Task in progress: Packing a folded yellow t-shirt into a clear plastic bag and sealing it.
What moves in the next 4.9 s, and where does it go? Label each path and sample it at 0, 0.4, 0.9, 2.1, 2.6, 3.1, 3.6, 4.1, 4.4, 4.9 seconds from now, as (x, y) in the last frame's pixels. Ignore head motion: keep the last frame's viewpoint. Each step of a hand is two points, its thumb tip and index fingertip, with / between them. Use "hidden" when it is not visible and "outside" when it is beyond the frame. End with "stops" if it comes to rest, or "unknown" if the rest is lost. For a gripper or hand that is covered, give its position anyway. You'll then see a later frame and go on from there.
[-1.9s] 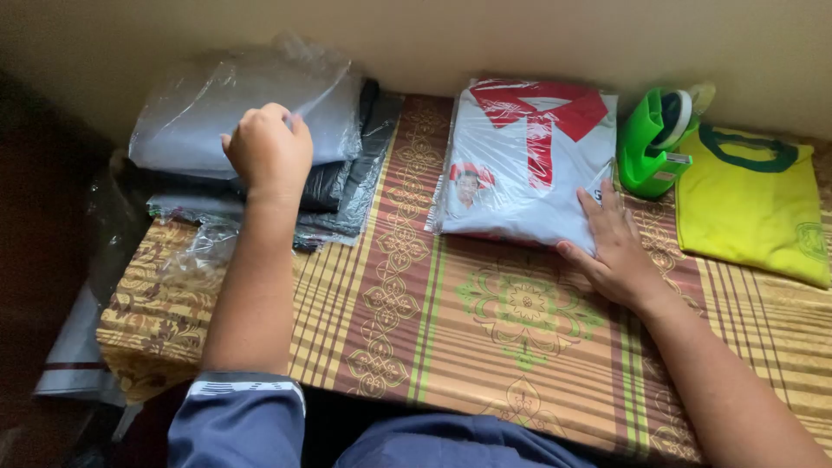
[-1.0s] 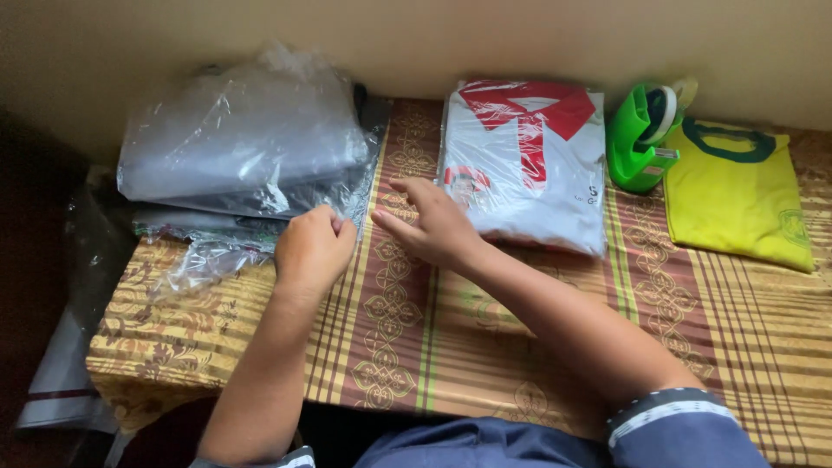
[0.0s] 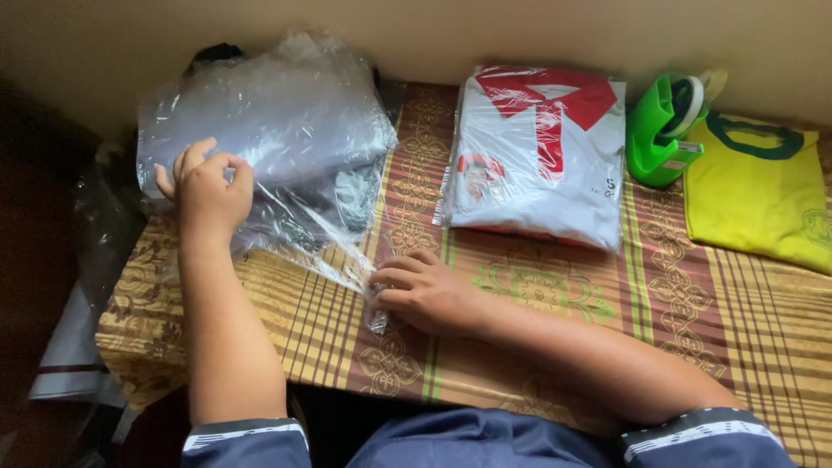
clear plastic bag: (306, 227) (317, 236) (320, 236) (410, 308) (424, 308) (444, 328) (460, 339) (428, 293) (453, 245) (453, 287)
left hand: (241, 166)/(241, 166) (295, 166)/(289, 198) (272, 180)/(257, 159) (281, 171)/(262, 178) (373, 230)/(351, 230) (384, 252)/(371, 229) (381, 234)/(379, 229) (325, 156)/(327, 161) (313, 158)/(311, 150) (344, 175)/(343, 168)
right hand: (382, 301)/(380, 302) (382, 301)/(383, 295) (383, 298)/(384, 296) (470, 262)/(470, 275) (408, 267)/(414, 244) (566, 221)/(576, 202) (581, 385)/(584, 350) (566, 372)/(564, 345) (634, 269)/(623, 250) (644, 308)/(628, 295)

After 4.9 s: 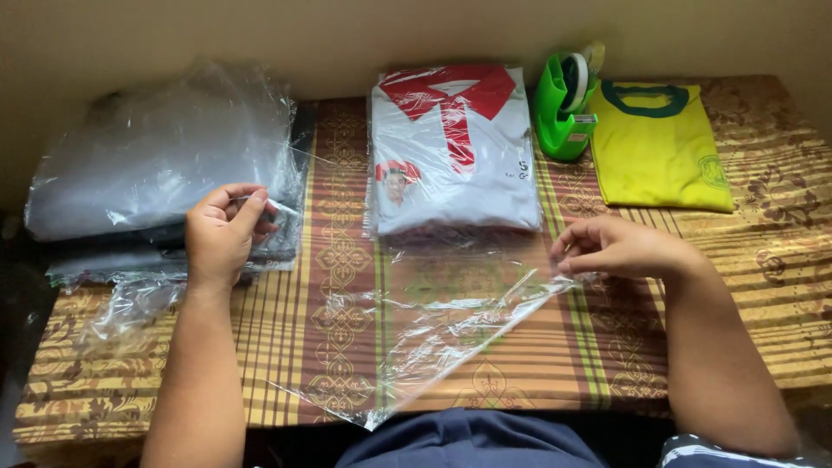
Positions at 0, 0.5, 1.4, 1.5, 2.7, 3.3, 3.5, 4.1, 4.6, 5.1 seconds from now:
clear plastic bag: (390, 286) (405, 246) (424, 244) (433, 240) (438, 235) (442, 244) (443, 245) (445, 247) (449, 259) (449, 259)
left hand: (262, 196)/(260, 189) (245, 183)/(244, 172) (422, 232)/(438, 209) (434, 244)/(445, 203) (403, 211)/(395, 184) (407, 219)/(393, 175) (410, 222)/(392, 169) (408, 221)/(385, 160) (405, 221)/(381, 160) (404, 219)/(377, 160)
right hand: (568, 272)/(555, 263) (608, 192)/(597, 185) (623, 151)/(612, 137) (602, 170)/(611, 135) (559, 254)/(551, 252) (606, 198)/(582, 196) (573, 205)/(579, 175) (642, 211)/(643, 163) (665, 217)/(663, 190) (672, 221)/(677, 188)

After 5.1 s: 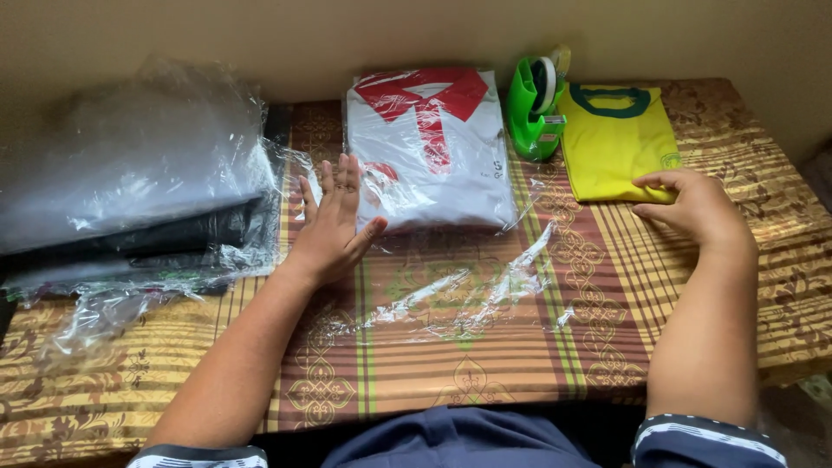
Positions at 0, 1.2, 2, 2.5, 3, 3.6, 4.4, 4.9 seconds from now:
clear plastic bag: (424, 250) (424, 250) (424, 250) (424, 250) (424, 250) (433, 258) (442, 255) (431, 269)
folded yellow t-shirt with green collar: (620, 143) (632, 238) (639, 238) (640, 244) (628, 222) (649, 229) (569, 248) (456, 272)
left hand: (382, 219)/(353, 161) (380, 229)/(358, 164) (589, 303)/(595, 296) (634, 265)/(635, 252) (614, 249)/(610, 241) (539, 263)/(521, 264) (546, 268)/(540, 263) (575, 311)/(537, 255)
right hand: (636, 214)/(639, 183) (633, 232)/(639, 218) (648, 201)/(673, 177) (658, 246)/(647, 227) (634, 261)/(640, 210) (679, 234)/(666, 206) (601, 253)/(584, 229) (513, 262)/(499, 249)

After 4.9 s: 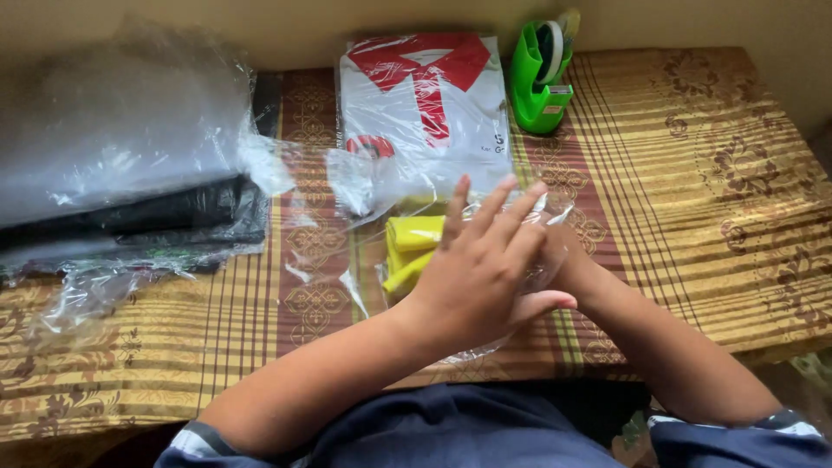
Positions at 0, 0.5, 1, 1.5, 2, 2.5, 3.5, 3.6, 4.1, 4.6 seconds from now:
clear plastic bag: (422, 254) (422, 256) (423, 258) (415, 258) (431, 265) (433, 263) (406, 287) (407, 286) (416, 295) (407, 280)
folded yellow t-shirt with green collar: (449, 254) (457, 253) (465, 261) (470, 256) (469, 262) (487, 265) (473, 307) (474, 306) (478, 316) (466, 304)
stack of bagged white polo shirts with red collar: (425, 122) (425, 122) (425, 122) (425, 122) (425, 122) (425, 122) (426, 128) (423, 127) (439, 118) (740, 145)
left hand: (572, 297)/(534, 237) (435, 265)/(426, 232) (451, 279)/(445, 257) (440, 263)/(450, 211) (445, 340)/(444, 300) (452, 372)/(482, 324) (432, 391)/(429, 372) (431, 388)/(427, 371) (432, 392)/(437, 371) (423, 384)/(423, 366)
right hand: (508, 242)/(494, 228) (476, 287)/(470, 224) (511, 191)/(526, 177) (542, 167)/(542, 136) (571, 174)/(520, 149) (558, 213)/(541, 170) (479, 96)/(486, 118) (473, 99)/(478, 116) (474, 93)/(478, 66) outside/(802, 134)

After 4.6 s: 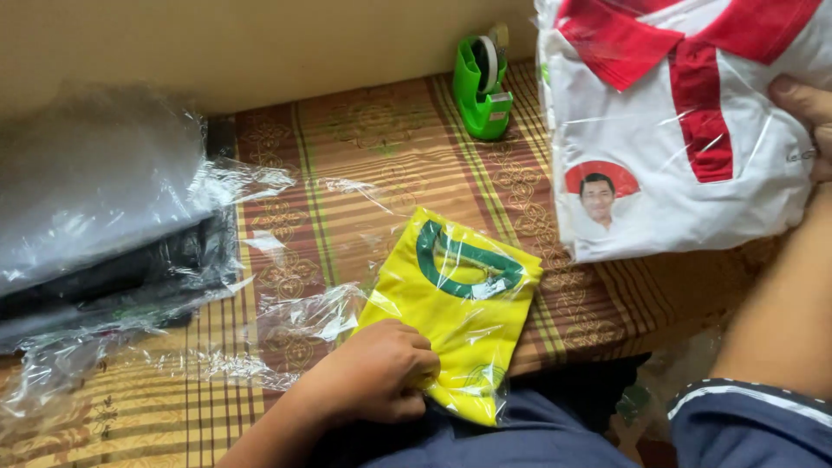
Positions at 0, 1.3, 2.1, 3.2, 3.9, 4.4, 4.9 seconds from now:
clear plastic bag: (383, 299) (398, 253) (404, 217) (396, 188) (405, 220) (412, 243) (412, 234)
folded yellow t-shirt with green collar: (449, 312) (433, 295) (418, 267) (393, 174) (389, 180) (391, 184) (380, 170)
stack of bagged white polo shirts with red collar: (689, 117) (663, 128) (661, 85) stops
left hand: (416, 399)/(414, 381) (332, 339)/(366, 328) (336, 312)/(328, 324) (308, 246)/(304, 265) (316, 254)/(313, 262) (295, 216)/(288, 221) (318, 210)/(273, 192)
right hand: (777, 89)/(746, 98) (712, 210)/(680, 140) (536, 275)/(525, 249) (517, 228)/(512, 230) (554, 256)/(548, 257) (498, 182)/(502, 181) (448, 144)/(459, 113)

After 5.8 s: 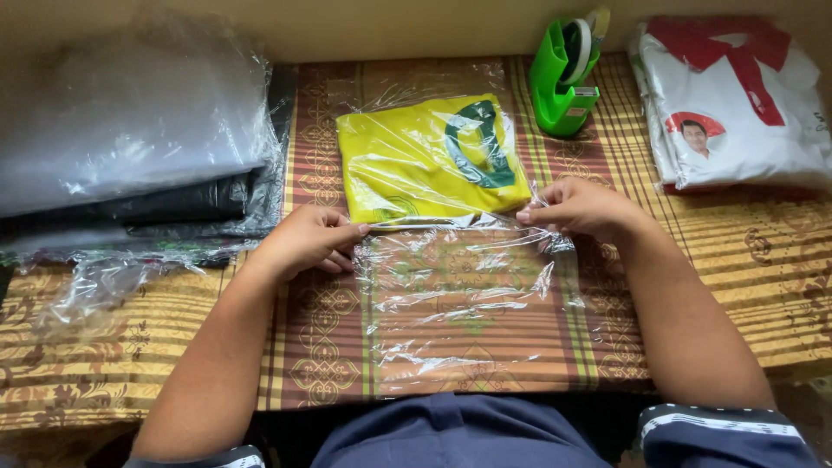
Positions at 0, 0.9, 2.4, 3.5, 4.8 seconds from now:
clear plastic bag: (455, 241) (451, 260) (423, 241) (452, 228) (454, 237)
folded yellow t-shirt with green collar: (432, 161) (428, 166) (425, 140) (435, 128) (443, 131)
left hand: (368, 230)/(354, 241) (356, 212)/(343, 227) (339, 140)/(322, 158) (428, 96)/(418, 71) (367, 168)/(346, 158)
right hand: (525, 220)/(531, 223) (526, 204)/(526, 212) (507, 145)/(525, 129) (435, 110)/(445, 73) (531, 165)/(548, 138)

